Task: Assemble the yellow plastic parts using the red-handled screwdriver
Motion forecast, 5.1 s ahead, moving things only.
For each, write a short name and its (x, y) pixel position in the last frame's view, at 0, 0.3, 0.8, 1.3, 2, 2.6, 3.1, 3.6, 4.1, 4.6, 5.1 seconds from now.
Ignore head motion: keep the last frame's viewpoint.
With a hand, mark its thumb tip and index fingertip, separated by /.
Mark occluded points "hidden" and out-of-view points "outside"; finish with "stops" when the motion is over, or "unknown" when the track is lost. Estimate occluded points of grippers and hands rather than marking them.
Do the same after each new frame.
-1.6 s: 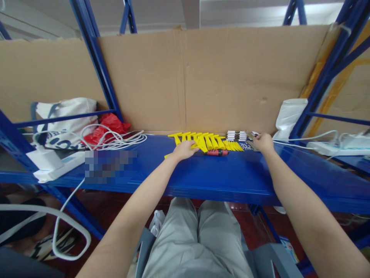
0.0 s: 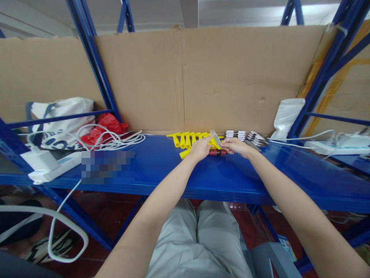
metal scraper blade: (216, 138) (217, 138) (219, 140) (228, 148) (222, 144) (222, 144) (222, 144) (222, 143) (220, 142) (222, 144) hidden
yellow plastic clamp plate: hidden hidden hidden hidden hidden hidden hidden (239, 142) (235, 141) (226, 141) (224, 147)
left hand: (210, 145)/(213, 134) (210, 146)/(217, 139) (213, 147)/(218, 139) (219, 150)/(225, 143) (215, 147)/(220, 141) (214, 147)/(219, 140) (214, 147)/(219, 140) (215, 147)/(218, 138) (214, 147)/(216, 135) (214, 149)/(216, 137) (216, 150)/(218, 142)
right hand: (217, 144)/(225, 148) (217, 145)/(224, 147) (218, 144)/(226, 146) (220, 138)/(226, 143) (239, 135)/(239, 139) (236, 147)/(239, 149) (239, 146)/(240, 148) (243, 143)/(244, 143) (236, 135)/(232, 136) (223, 137)/(224, 139) (218, 141)/(221, 143)

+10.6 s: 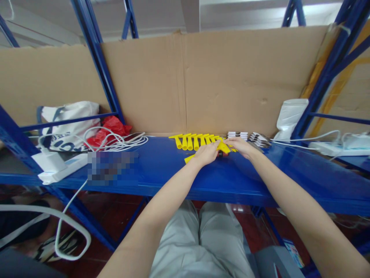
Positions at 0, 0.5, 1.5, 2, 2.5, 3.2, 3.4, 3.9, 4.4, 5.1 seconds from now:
yellow plastic scraper handle: (210, 150) (209, 149) (210, 148) (203, 153) (204, 155) (204, 156) (204, 156) (203, 155) stops
yellow plastic clamp plate: (224, 147) (221, 145) (221, 144) (213, 136) (212, 138) (212, 139) (212, 139) (212, 138) (205, 137) (204, 137)
left hand: (217, 150)/(219, 140) (215, 150)/(218, 142) (215, 149)/(219, 139) (213, 143)/(212, 143) (215, 147)/(215, 146) (216, 147)/(215, 146) (216, 146)/(215, 145) (214, 144)/(214, 143) (210, 142)/(208, 141) (207, 142)/(206, 141)
right hand: (222, 141)/(222, 144) (255, 149)/(250, 148) (252, 147)/(249, 147) (225, 138)/(225, 139) (218, 142)/(221, 143) (219, 143)/(221, 144) (218, 143)/(221, 141) (217, 140)/(219, 141) (218, 155)/(218, 152) (221, 148)/(226, 150)

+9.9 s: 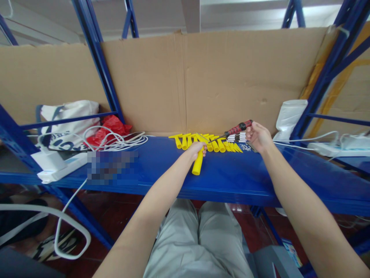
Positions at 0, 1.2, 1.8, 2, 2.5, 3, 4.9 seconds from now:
red-handled screwdriver: (238, 129) (238, 129) (237, 129) (236, 129) (236, 131) (238, 132) (217, 154)
right hand: (249, 119)/(251, 125) (249, 119)/(253, 126) (247, 119)/(250, 125) (247, 120)/(250, 124) (246, 121)/(252, 128) (248, 121)/(256, 128) (246, 150)/(241, 149)

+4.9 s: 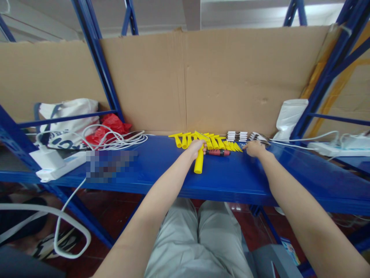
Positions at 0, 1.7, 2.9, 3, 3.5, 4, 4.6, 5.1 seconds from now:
yellow plastic scraper handle: (200, 154) (207, 144) (210, 143) (210, 143) (211, 142) stops
yellow plastic clamp plate: (202, 137) (214, 141) (215, 137) (215, 137) (216, 136) (220, 136) stops
left hand: (208, 143)/(205, 140) (205, 147)/(213, 139) (209, 147)/(218, 141) (209, 147)/(218, 140) (210, 147)/(218, 139) (210, 148)/(223, 141) stops

